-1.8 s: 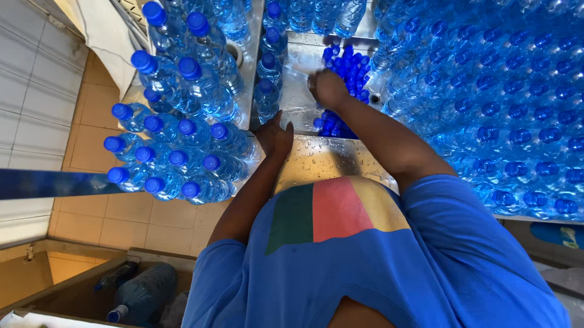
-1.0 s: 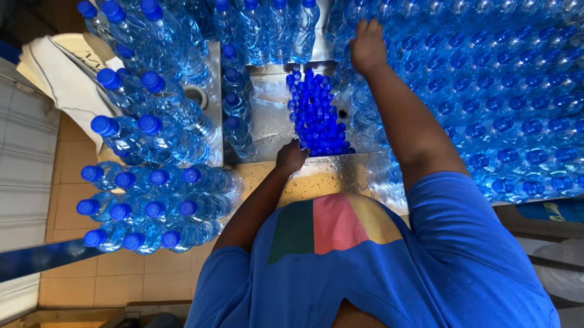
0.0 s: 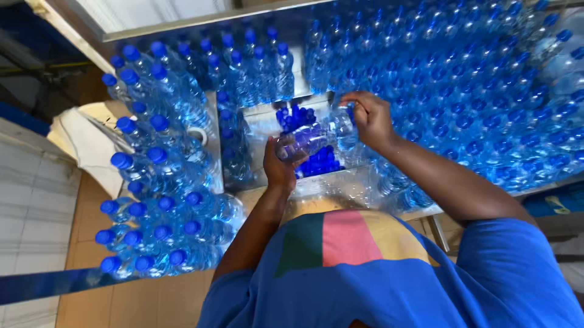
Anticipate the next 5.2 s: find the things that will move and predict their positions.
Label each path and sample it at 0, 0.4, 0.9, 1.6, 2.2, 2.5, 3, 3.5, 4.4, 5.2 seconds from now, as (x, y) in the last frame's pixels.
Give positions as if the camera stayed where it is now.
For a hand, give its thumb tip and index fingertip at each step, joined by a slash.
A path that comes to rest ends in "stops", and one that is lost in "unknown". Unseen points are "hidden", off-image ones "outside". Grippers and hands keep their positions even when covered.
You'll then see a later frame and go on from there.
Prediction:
clear blue plastic water bottle: (308, 139) (311, 128) (317, 159) (280, 117) (251, 108) stops
clear blue plastic water bottle: hidden hidden hidden hidden hidden hidden hidden hidden (330, 116) (347, 129)
pile of blue bottle caps: (310, 150) (310, 150) (310, 150) (310, 150) (301, 141) (306, 140) (315, 146) (337, 150) stops
left hand: (267, 136)/(281, 136) (276, 130)/(287, 135) (285, 147)/(288, 162) (271, 145)/(260, 139) (267, 124)/(257, 118) (292, 151)/(280, 141) (307, 159)/(292, 151) (323, 164)/(311, 157) (282, 116)/(294, 119) (300, 121)/(307, 132)
right hand: (351, 100)/(338, 99) (362, 103)/(356, 99) (357, 165)/(360, 139) (288, 93)/(296, 96) (271, 105)/(276, 103) (282, 134)/(281, 122) (310, 126)/(311, 121) (351, 102)/(367, 90) (374, 90)/(362, 80) (396, 110)/(391, 101)

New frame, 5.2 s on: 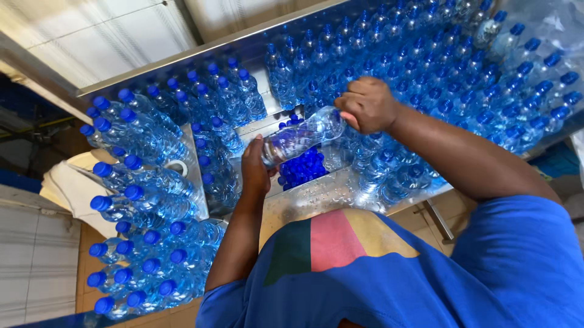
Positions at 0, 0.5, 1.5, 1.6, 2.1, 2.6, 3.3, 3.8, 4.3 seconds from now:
clear blue plastic water bottle: (303, 136) (309, 158) (293, 147) (291, 144) (282, 144) (252, 141) (229, 152) stops
left hand: (258, 137)/(267, 145) (276, 151)/(284, 160) (246, 159)/(257, 162) (255, 160)/(256, 160) (235, 161)/(244, 160) (244, 172)/(231, 165) (260, 165)/(246, 163) (289, 176)/(286, 176) (280, 174)/(278, 172)
right hand: (339, 111)/(335, 104) (343, 141)/(342, 121) (336, 107)/(336, 114) (328, 112)/(332, 125) (319, 110)/(321, 107) (255, 113)/(262, 109) (265, 149)/(268, 144) (282, 75)/(279, 88) (282, 71)/(280, 63)

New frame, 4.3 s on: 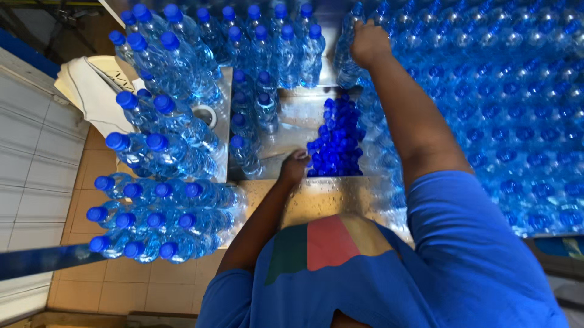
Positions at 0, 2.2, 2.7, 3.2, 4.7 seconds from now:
clear blue plastic water bottle: (349, 56) (335, 168) (324, 172) (328, 160) (267, 146)
left hand: (309, 156)/(307, 151) (327, 206)/(332, 199) (276, 159)/(287, 158) (275, 165)/(285, 158) (332, 169)/(316, 150)
right hand: (356, 41)/(356, 28) (342, 122)/(362, 134) (374, 158)/(379, 133) (382, 110)/(381, 126) (347, 67)/(345, 66)

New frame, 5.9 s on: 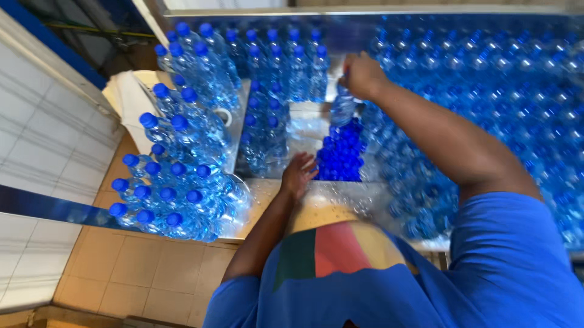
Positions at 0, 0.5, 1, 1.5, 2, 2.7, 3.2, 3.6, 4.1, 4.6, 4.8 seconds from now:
clear blue plastic water bottle: (343, 103) (328, 152) (327, 148) (323, 143) (319, 141) (271, 156) stops
left hand: (300, 156)/(307, 153) (296, 147)/(308, 150) (284, 144)/(302, 156) (284, 144)/(285, 144) (282, 139)/(278, 141) (281, 178)/(275, 173) (293, 180)/(291, 172) (301, 178)/(302, 172) (336, 182)/(337, 180) (319, 170)/(322, 169) (305, 138)/(319, 140)
right hand: (340, 82)/(347, 74) (350, 132)/(353, 130) (376, 119)/(369, 105) (374, 119)/(364, 125) (378, 119)/(376, 136) (264, 147)/(266, 136) (287, 154)/(295, 152) (317, 184)/(315, 179) (388, 117)/(397, 100) (378, 112)/(394, 106) (363, 97)/(375, 97)

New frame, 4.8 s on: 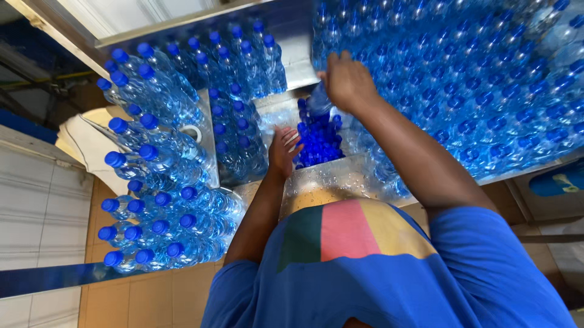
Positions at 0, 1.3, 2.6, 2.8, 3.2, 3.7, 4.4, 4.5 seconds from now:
clear blue plastic water bottle: (320, 97) (305, 145) (282, 44) (278, 40) stops
left hand: (276, 128)/(290, 127) (267, 137)/(273, 144) (300, 170)/(291, 165) (296, 170)/(292, 166) (291, 163)/(291, 157) (293, 135)/(296, 138) (289, 132)/(281, 134) (290, 134)/(282, 136)
right hand: (319, 72)/(332, 69) (334, 128)/(341, 113) (283, 33)/(282, 23) (282, 37)/(283, 22) (301, 105)/(300, 98) (295, 130)/(292, 120) (334, 60)/(331, 60) (334, 63)/(333, 60)

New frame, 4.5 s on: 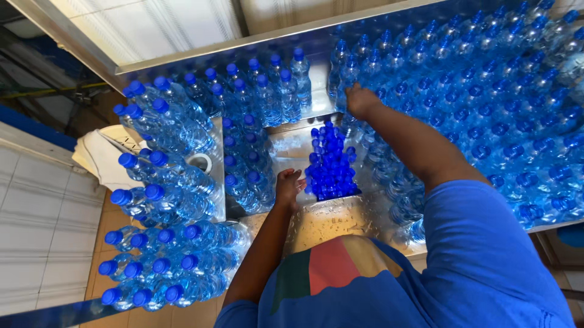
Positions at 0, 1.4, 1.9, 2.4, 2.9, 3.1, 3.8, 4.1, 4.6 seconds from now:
clear blue plastic water bottle: hidden (325, 208) (322, 226) (320, 234) (311, 222) (285, 149) (252, 105) stops
left hand: (299, 169)/(292, 169) (276, 180)/(280, 175) (283, 175)/(285, 182) (288, 175)/(292, 179) (323, 214)/(328, 210) (308, 179)/(287, 158) (303, 189)/(300, 186) (310, 162)/(298, 154) (310, 145)/(305, 133)
right hand: (348, 100)/(347, 96) (347, 123)/(343, 135) (348, 178)/(359, 157) (361, 173)/(368, 157) (349, 141)/(358, 154) (324, 91)/(329, 99) (303, 94)/(311, 71) (296, 152)/(301, 155) (308, 127)/(308, 124)

